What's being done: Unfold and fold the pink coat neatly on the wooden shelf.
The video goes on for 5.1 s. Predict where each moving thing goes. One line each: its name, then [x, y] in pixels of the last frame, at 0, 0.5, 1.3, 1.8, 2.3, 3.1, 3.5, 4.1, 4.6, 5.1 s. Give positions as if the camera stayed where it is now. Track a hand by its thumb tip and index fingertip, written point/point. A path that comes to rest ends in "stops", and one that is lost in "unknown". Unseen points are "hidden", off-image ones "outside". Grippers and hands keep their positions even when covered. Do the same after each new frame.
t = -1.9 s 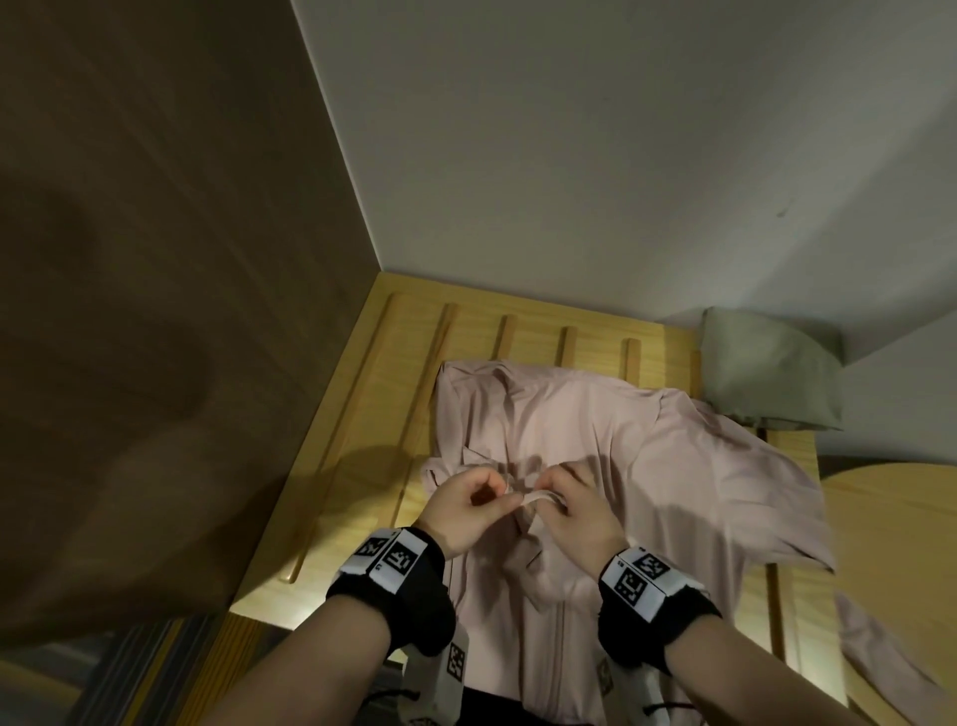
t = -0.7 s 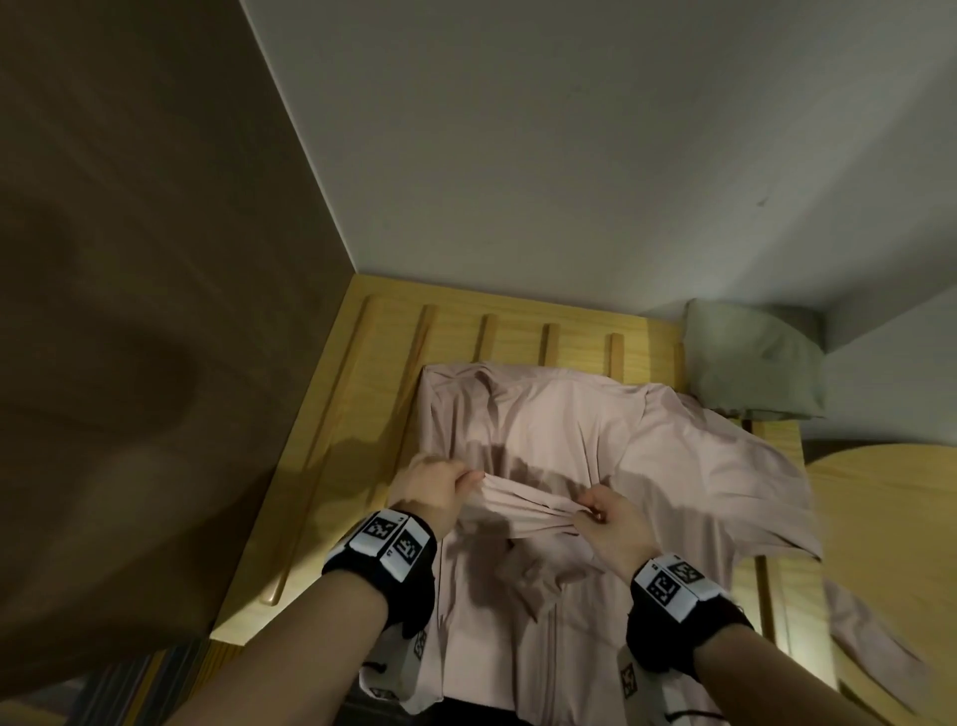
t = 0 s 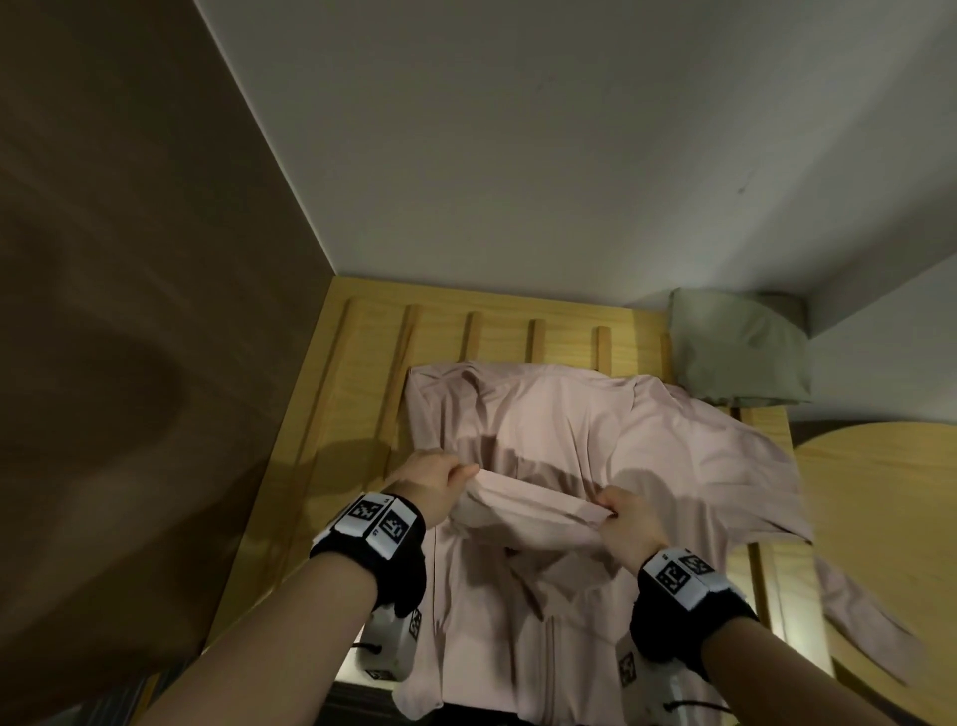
left hand: [470, 459]/[452, 483] [415, 517]/[391, 489] [431, 527]/[425, 508] [385, 500]/[361, 485] [461, 540]/[466, 479] [462, 569]/[477, 525] stops
right hand: [601, 519]/[592, 522] [608, 513]/[614, 505] [618, 484]/[625, 509] [606, 513]/[624, 516] [643, 582]/[637, 565] [715, 588]/[690, 587] [719, 559]/[706, 552] [754, 613]/[744, 615] [761, 602]/[759, 616] [731, 621]/[751, 607]

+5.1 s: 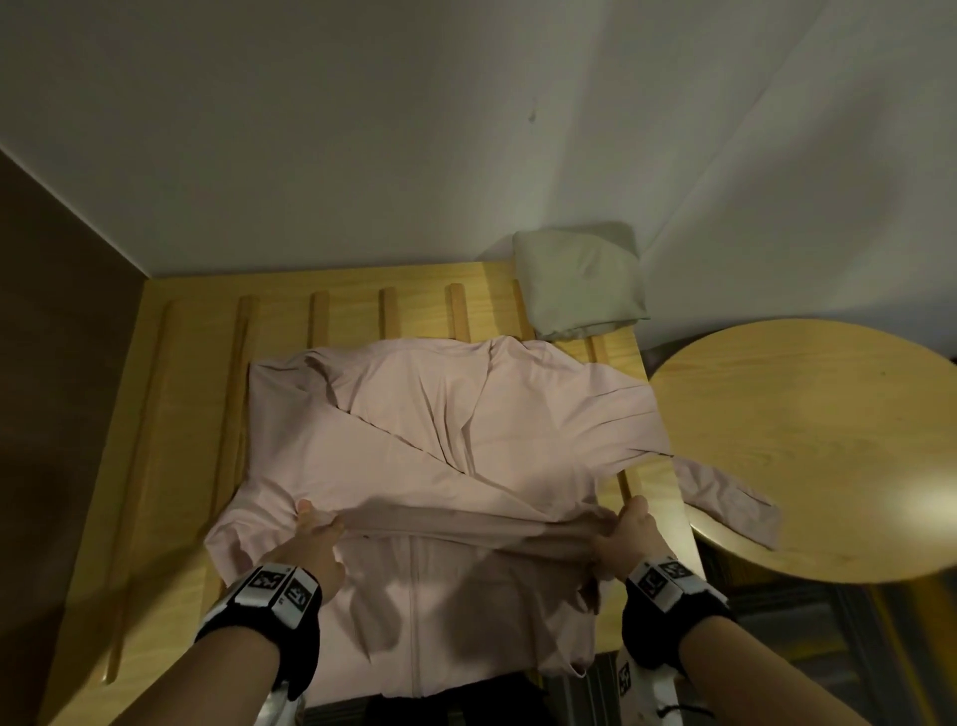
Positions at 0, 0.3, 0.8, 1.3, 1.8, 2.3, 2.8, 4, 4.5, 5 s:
left hand: [337, 560]/[344, 514] [337, 559]/[342, 512] [344, 534]/[344, 493] [479, 506]/[493, 469] [488, 484]/[491, 456] [444, 512]/[452, 468] [484, 517]/[508, 474] [572, 484]/[578, 455] stops
right hand: [602, 536]/[620, 518] [616, 512]/[645, 520] [634, 546]/[641, 550] [658, 546]/[660, 540] [669, 550]/[667, 543] [526, 495]/[525, 484] [595, 479]/[597, 466] [674, 445]/[672, 428] [670, 453]/[665, 453] [695, 462]/[697, 455]

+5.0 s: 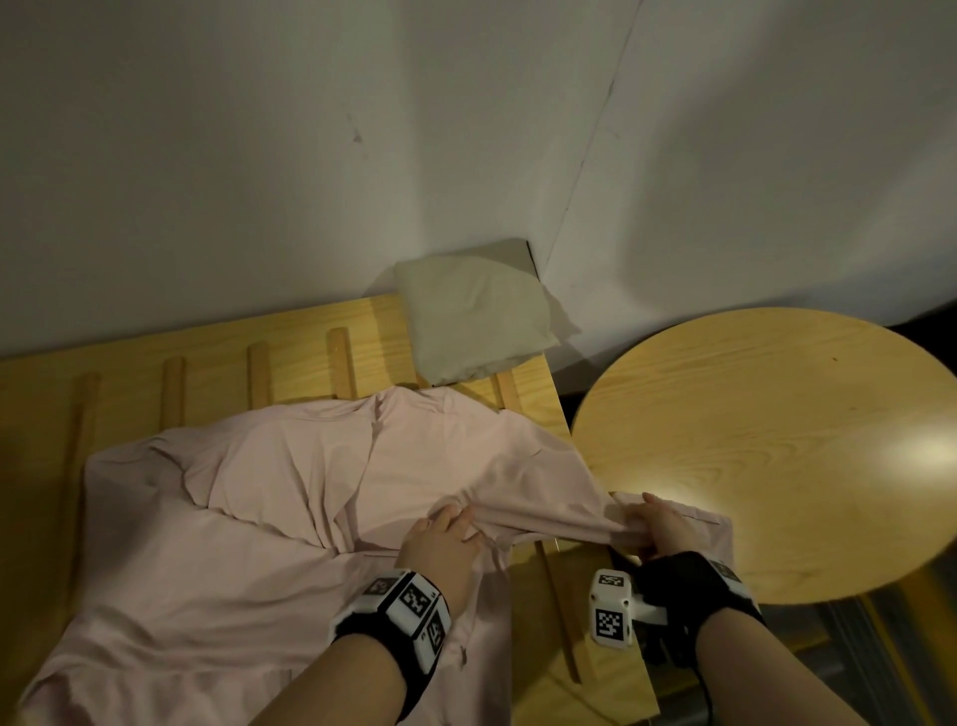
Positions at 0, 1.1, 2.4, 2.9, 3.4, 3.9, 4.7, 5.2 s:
pink coat: [307, 576] [305, 595] [287, 582] [290, 582] [248, 598] [275, 591] [288, 589] [299, 587]
left hand: [471, 557]/[487, 520] [391, 557]/[400, 512] [345, 562]/[342, 543] [339, 596]/[352, 581] [171, 545]/[216, 516] [68, 626]/[80, 617] [39, 623]/[22, 629] [31, 665]/[11, 658]
right hand: [624, 505]/[629, 494] [505, 497]/[498, 412] [376, 598]/[337, 614] [394, 504]/[417, 502] [207, 552]/[184, 559] [102, 686]/[74, 669] [284, 586]/[269, 541] [281, 596]/[270, 543]

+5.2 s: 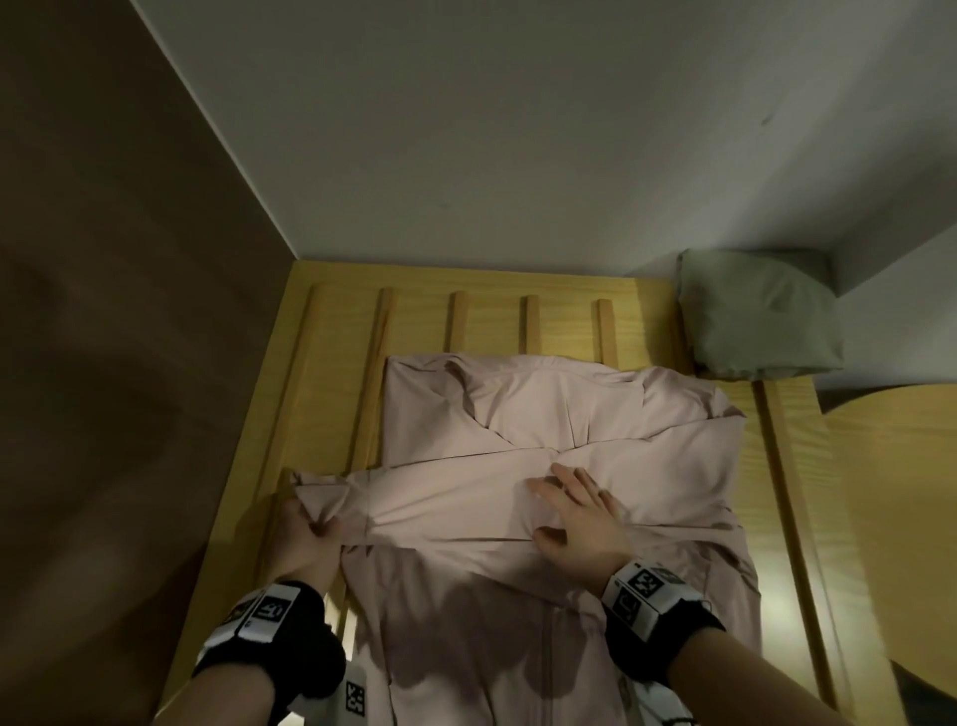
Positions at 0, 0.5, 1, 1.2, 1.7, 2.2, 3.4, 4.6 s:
pink coat: [553, 524] [556, 524] [555, 527] [554, 527] [550, 528] [557, 519] [533, 477] [530, 423]
left hand: [334, 515]/[314, 504] [301, 502]/[297, 501] [476, 527]/[482, 482] [470, 539]/[466, 489] [354, 549]/[340, 544] [405, 413]/[403, 375] [426, 349]/[421, 353] [392, 421]/[362, 375]
right hand: [536, 527]/[525, 477] [535, 528]/[527, 475] [543, 529]/[526, 475] [548, 525]/[528, 477] [513, 457]/[497, 417] [680, 408]/[673, 373] [631, 398]/[641, 384] [525, 425]/[525, 374]

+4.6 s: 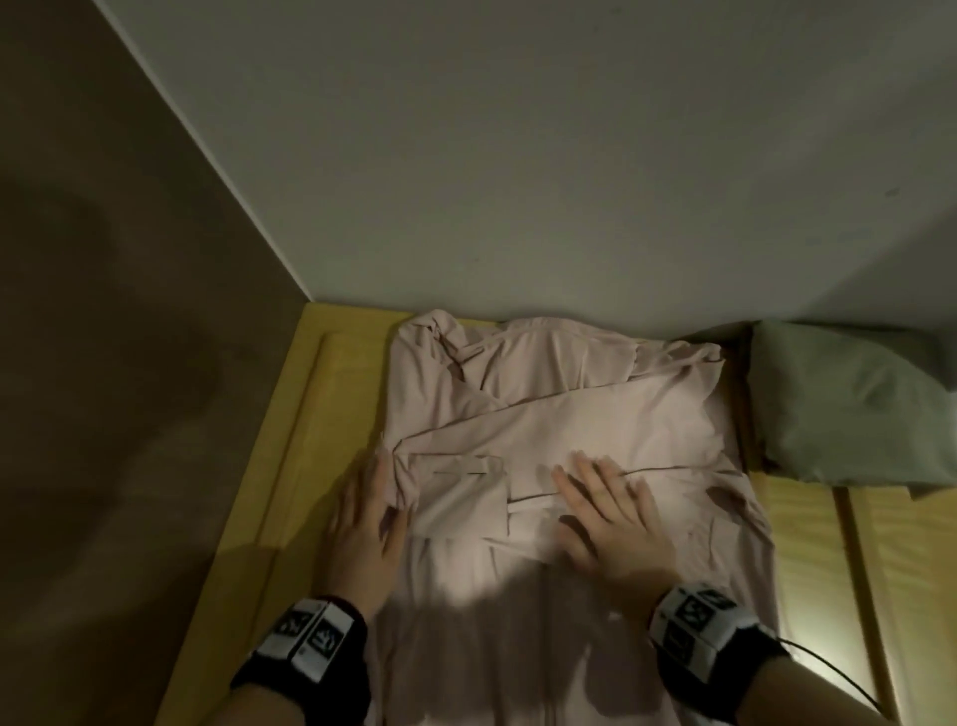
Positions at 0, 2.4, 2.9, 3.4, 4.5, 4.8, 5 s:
pink coat: [565, 524] hidden hidden hidden [589, 526] [595, 516] [600, 513]

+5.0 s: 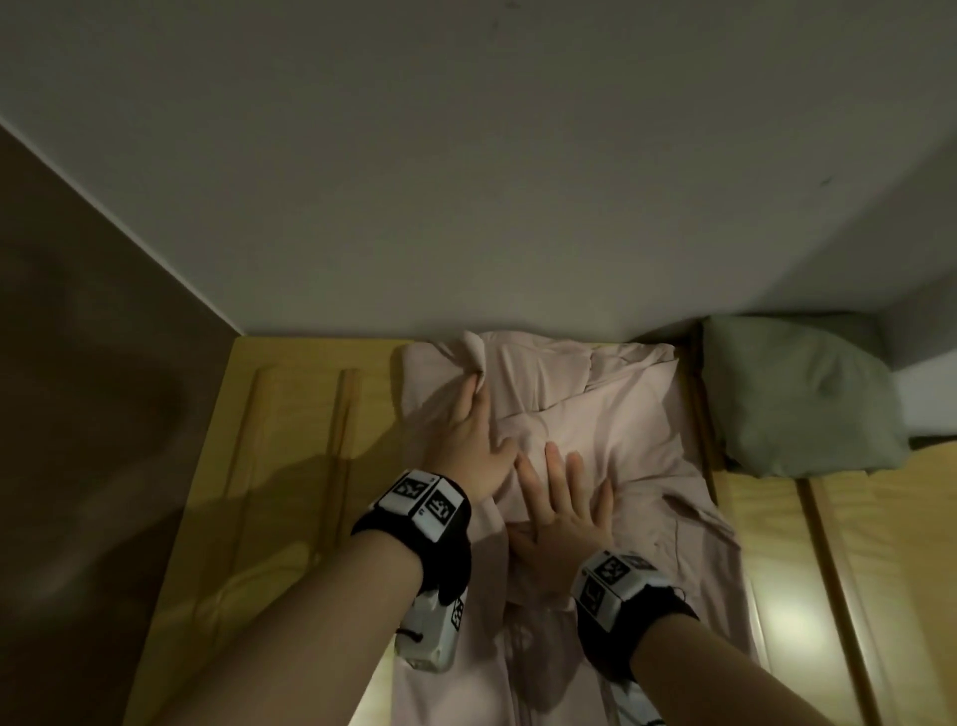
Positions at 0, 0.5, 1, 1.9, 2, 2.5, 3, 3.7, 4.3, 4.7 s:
pink coat: [565, 536] [561, 536] [558, 537] [548, 555] [548, 556] [548, 556] [538, 549] [507, 541] [507, 551] [513, 579]
left hand: [510, 428]/[483, 371] [467, 438]/[448, 439] [526, 501]/[522, 440] [582, 621]/[587, 545] [576, 638]/[580, 570] [577, 474]/[578, 430] [615, 411]/[618, 405] [538, 403]/[515, 341] [540, 429]/[508, 381] [566, 567]/[620, 516]
right hand: [501, 518]/[524, 450] [495, 520]/[521, 452] [522, 510]/[522, 442] [671, 482]/[688, 492] [666, 483]/[685, 498] [599, 467]/[635, 482] [540, 479]/[541, 431] [511, 509]/[502, 461] [539, 582]/[558, 489] [569, 616]/[604, 554]

